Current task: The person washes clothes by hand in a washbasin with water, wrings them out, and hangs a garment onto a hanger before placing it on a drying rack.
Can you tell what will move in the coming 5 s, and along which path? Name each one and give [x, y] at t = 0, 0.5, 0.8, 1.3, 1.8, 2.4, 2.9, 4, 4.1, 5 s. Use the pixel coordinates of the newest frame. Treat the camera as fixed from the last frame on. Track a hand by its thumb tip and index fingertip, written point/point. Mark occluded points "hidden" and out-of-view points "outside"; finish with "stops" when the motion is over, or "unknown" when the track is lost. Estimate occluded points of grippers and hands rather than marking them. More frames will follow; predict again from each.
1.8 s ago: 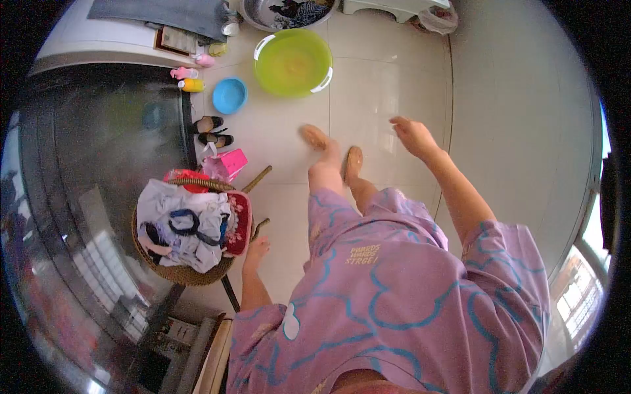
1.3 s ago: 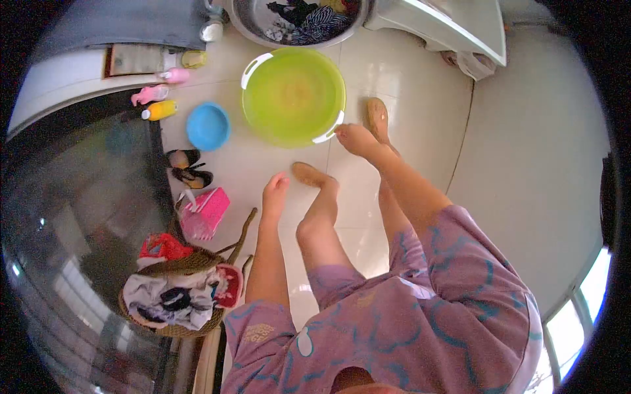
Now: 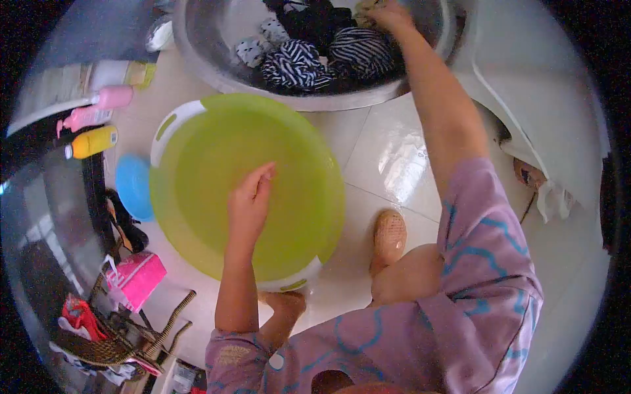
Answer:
olive-khaki underwear: [369, 13] [202, 208] [228, 223] [234, 203] [239, 299] stops
red underwear: [340, 87] [277, 153] [253, 182] [264, 163] [229, 184] [244, 162] [227, 195] [234, 194] [241, 206] [212, 187]
left hand: [267, 176]/[271, 168] [182, 224]/[195, 185] [215, 201]/[228, 184] [245, 197]/[239, 185] [194, 222]/[192, 209] [245, 178]/[223, 162] [211, 191]/[223, 175] [217, 188]/[234, 173] [216, 187]/[232, 173] [191, 211]/[190, 195]
right hand: [367, 11]/[387, 5] [180, 149]/[181, 111] [229, 192]/[221, 168] [235, 167]/[236, 155] [196, 170]/[199, 155] [259, 189]/[240, 168] [230, 285]/[230, 278] [234, 276]/[237, 267] [220, 243]/[224, 234] [130, 260]/[139, 258]

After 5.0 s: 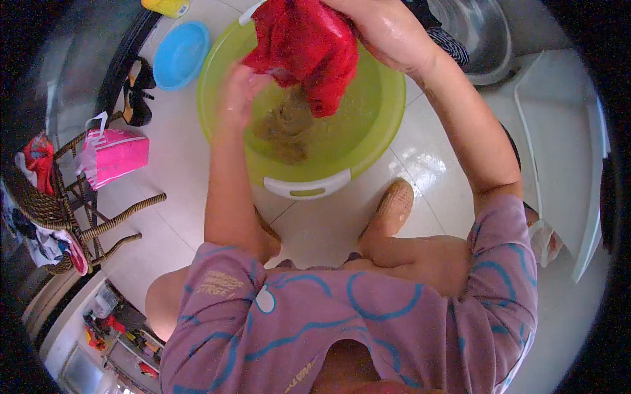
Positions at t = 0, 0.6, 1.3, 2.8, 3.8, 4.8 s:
red underwear: [306, 49] [310, 86] [318, 96] [310, 68] [328, 59] [306, 75]
left hand: [255, 70]/[260, 60] [299, 73]/[284, 63] [286, 74]/[287, 68] [271, 68]/[291, 62] [267, 65]/[289, 59] [274, 67]/[293, 60]
right hand: outside [323, 91]/[322, 74] [304, 58]/[312, 51] [267, 123]/[263, 99] [266, 143]/[256, 119] [264, 144]/[250, 125]

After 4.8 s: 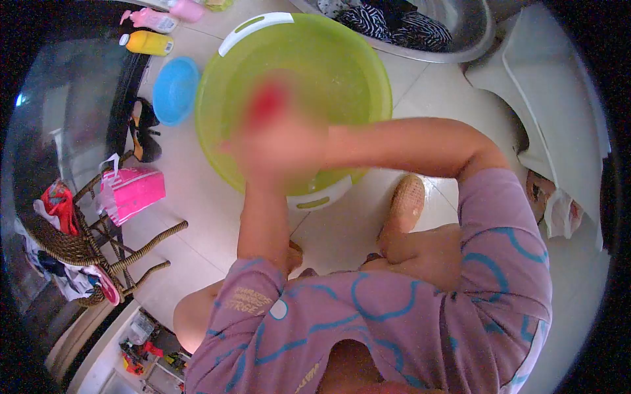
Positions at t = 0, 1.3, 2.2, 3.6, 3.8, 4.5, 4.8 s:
olive-khaki underwear: [297, 154] [297, 154] [278, 123] [281, 123] [238, 137] [278, 81] [285, 84]
red underwear: [266, 103] [281, 93] [327, 49] stops
left hand: [259, 90]/[277, 78] [241, 101]/[228, 95] [255, 109]/[272, 101] [260, 115]/[262, 110] [238, 107]/[251, 94] [300, 82]/[289, 70] [301, 65]/[294, 61]
right hand: [261, 165]/[245, 150] [311, 73]/[312, 66] [277, 102]/[271, 96] [291, 120]/[283, 115] [257, 144]/[247, 138] [278, 42]/[258, 67] [280, 50]/[267, 72]

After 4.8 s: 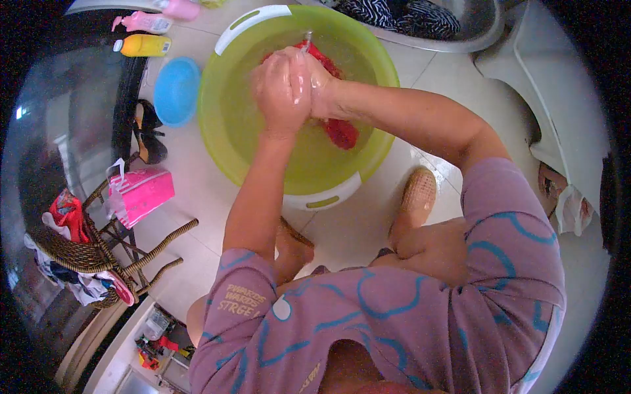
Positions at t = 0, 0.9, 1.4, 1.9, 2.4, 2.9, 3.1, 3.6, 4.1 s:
olive-khaki underwear: [287, 82] [306, 88] [312, 93] [317, 98] [125, 86] hidden hidden hidden hidden
left hand: [302, 62]/[295, 57] [330, 92]/[314, 93] [323, 60]/[320, 74] [305, 49]/[311, 65] [140, 123]/[164, 44] unknown
right hand: [280, 47]/[267, 70] [287, 56]/[295, 74] [296, 76]/[298, 88] [302, 60]/[294, 74] outside/[108, 15] unknown

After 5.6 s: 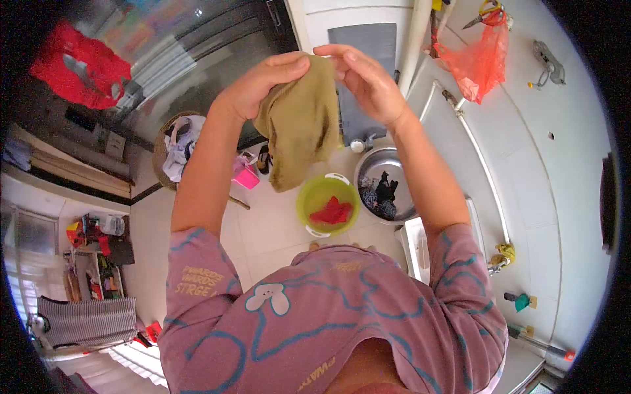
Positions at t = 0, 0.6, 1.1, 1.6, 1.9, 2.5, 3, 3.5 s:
olive-khaki underwear: [299, 118] [294, 84] [304, 34] [296, 11] outside outside outside outside
left hand: [305, 60]/[322, 67] [236, 82]/[227, 74] [243, 27]/[238, 25] [232, 19]/[233, 14] outside outside unknown
right hand: [349, 52]/[319, 54] [352, 37]/[360, 28] outside outside outside unknown

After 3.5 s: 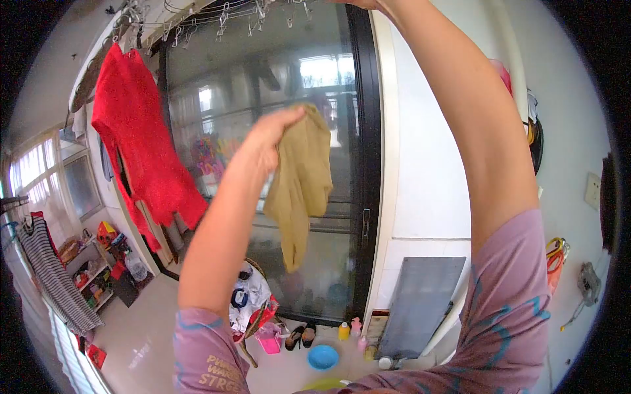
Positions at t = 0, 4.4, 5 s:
olive-khaki underwear: [301, 177] hidden [217, 104]

